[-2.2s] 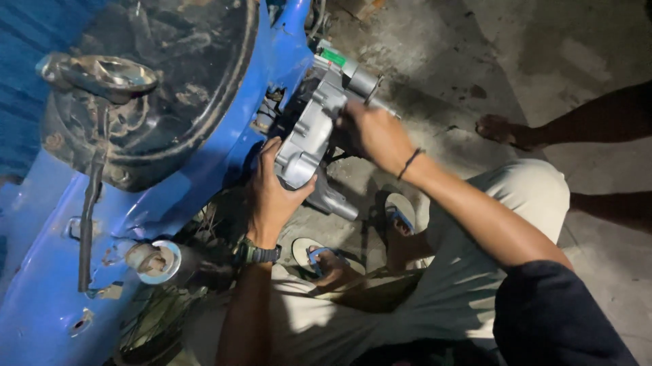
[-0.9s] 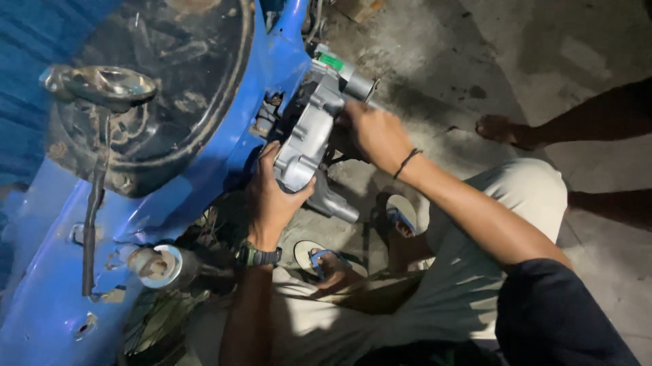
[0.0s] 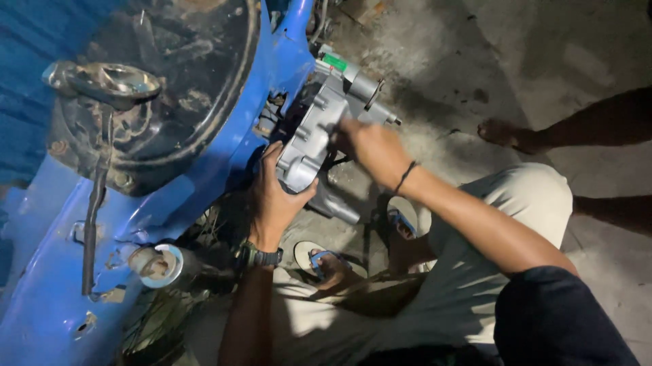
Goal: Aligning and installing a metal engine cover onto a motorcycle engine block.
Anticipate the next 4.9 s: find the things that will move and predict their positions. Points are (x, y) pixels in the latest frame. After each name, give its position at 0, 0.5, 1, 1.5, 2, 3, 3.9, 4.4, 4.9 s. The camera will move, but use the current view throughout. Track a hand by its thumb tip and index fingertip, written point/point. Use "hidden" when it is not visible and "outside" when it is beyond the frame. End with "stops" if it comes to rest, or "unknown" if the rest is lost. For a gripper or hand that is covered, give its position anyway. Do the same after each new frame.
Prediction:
small dark metal tool: (335, 134) (335, 130) (341, 128) (330, 135) (341, 123) (339, 125) (322, 143) (336, 121) (325, 139)
right hand: (354, 134)/(348, 131) (353, 134)/(346, 131) (355, 131)/(350, 127) (351, 139)/(344, 139) (360, 124)/(352, 120) (357, 125)/(347, 120) (336, 149)/(329, 142) (352, 125)/(344, 121) (336, 147)/(330, 141)

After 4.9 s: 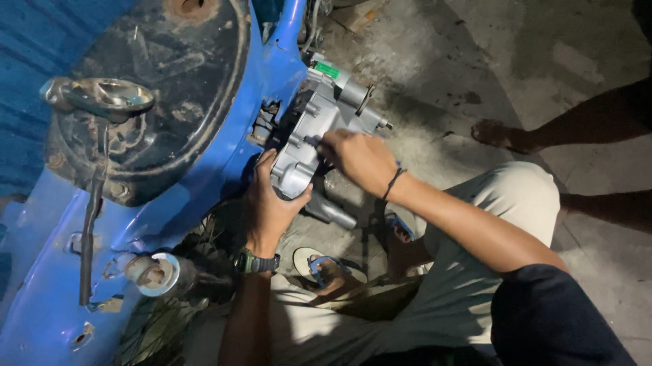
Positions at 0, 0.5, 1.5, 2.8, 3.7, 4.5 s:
small dark metal tool: (318, 144) (331, 119) (330, 115) (333, 117) (312, 146) (328, 133)
right hand: (329, 151)/(323, 145) (339, 125)/(340, 120) (342, 123)/(338, 114) (344, 124)/(339, 117) (332, 152)/(320, 146) (343, 132)/(337, 130)

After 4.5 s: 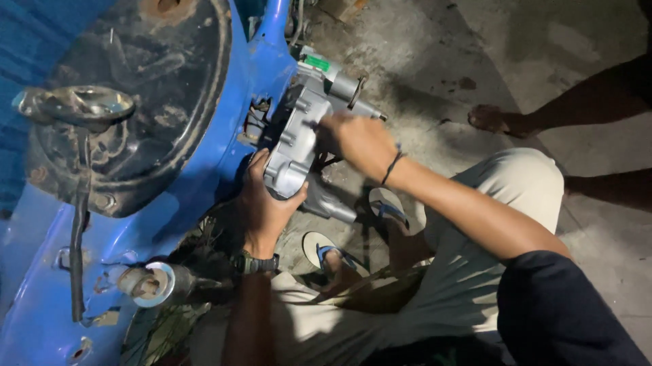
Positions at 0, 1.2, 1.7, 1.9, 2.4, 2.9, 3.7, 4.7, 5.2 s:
small dark metal tool: (320, 130) (313, 150) (315, 133) (313, 148) (316, 132) (321, 127) (303, 151) (313, 147) (314, 141)
right hand: (335, 129)/(329, 127) (323, 151)/(319, 151) (333, 132)/(332, 131) (323, 151)/(322, 149) (336, 135)/(328, 132) (336, 130)/(328, 126) (323, 156)/(311, 151) (327, 148)/(322, 146) (329, 144)/(320, 142)

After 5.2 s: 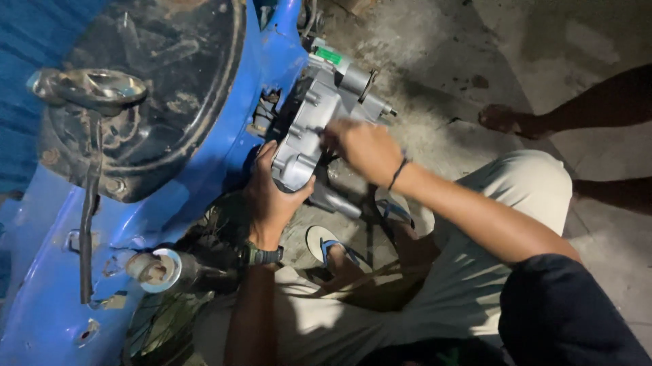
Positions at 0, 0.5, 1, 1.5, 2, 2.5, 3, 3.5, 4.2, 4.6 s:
small dark metal tool: (323, 134) (334, 115) (311, 149) (334, 110) (312, 146) (331, 117) (324, 131) (317, 146) (311, 149) (321, 140)
right hand: (338, 137)/(330, 135) (349, 115)/(340, 110) (330, 154)/(322, 149) (344, 117)/(342, 107) (332, 150)/(321, 145) (348, 118)/(336, 115) (338, 136)/(327, 131) (333, 152)/(322, 143) (333, 153)/(322, 146) (334, 142)/(325, 137)

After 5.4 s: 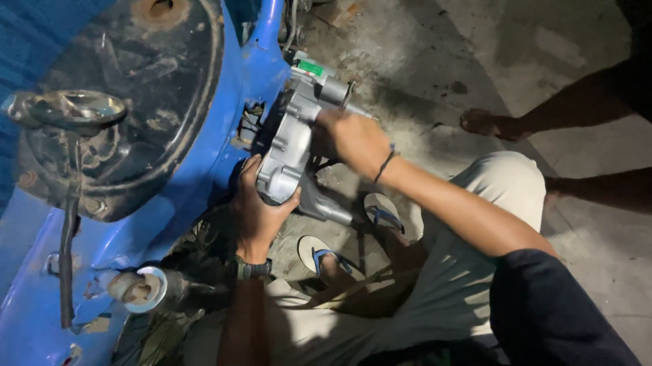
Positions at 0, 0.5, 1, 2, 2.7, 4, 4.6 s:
small dark metal tool: (316, 125) (305, 142) (298, 154) (301, 153) (304, 151) (317, 119) (305, 148)
right hand: (326, 125)/(319, 122) (320, 145)/(312, 142) (316, 158)/(305, 152) (317, 157)/(307, 154) (320, 153)/(307, 147) (334, 122)/(324, 116) (321, 150)/(308, 147)

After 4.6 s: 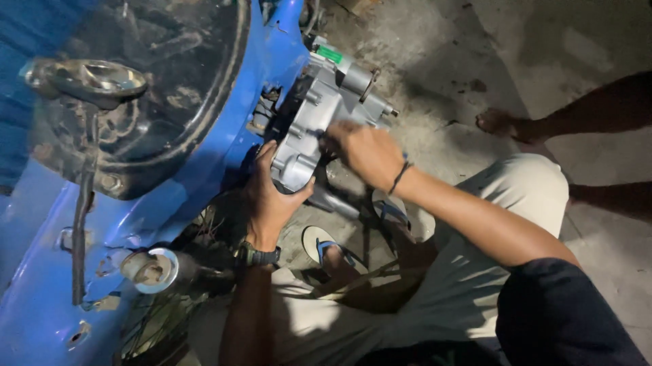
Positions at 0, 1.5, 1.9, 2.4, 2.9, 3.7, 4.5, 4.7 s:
small dark metal tool: (322, 137) (323, 134) (326, 126) (312, 128) (312, 126) (317, 136) (339, 114) (322, 137)
right hand: (339, 140)/(326, 136) (346, 138)/(334, 134) (348, 128)/(334, 123) (325, 138)/(323, 134) (320, 134)/(323, 131) (327, 146)/(328, 141) (353, 114)/(341, 111) (337, 139)/(330, 139)

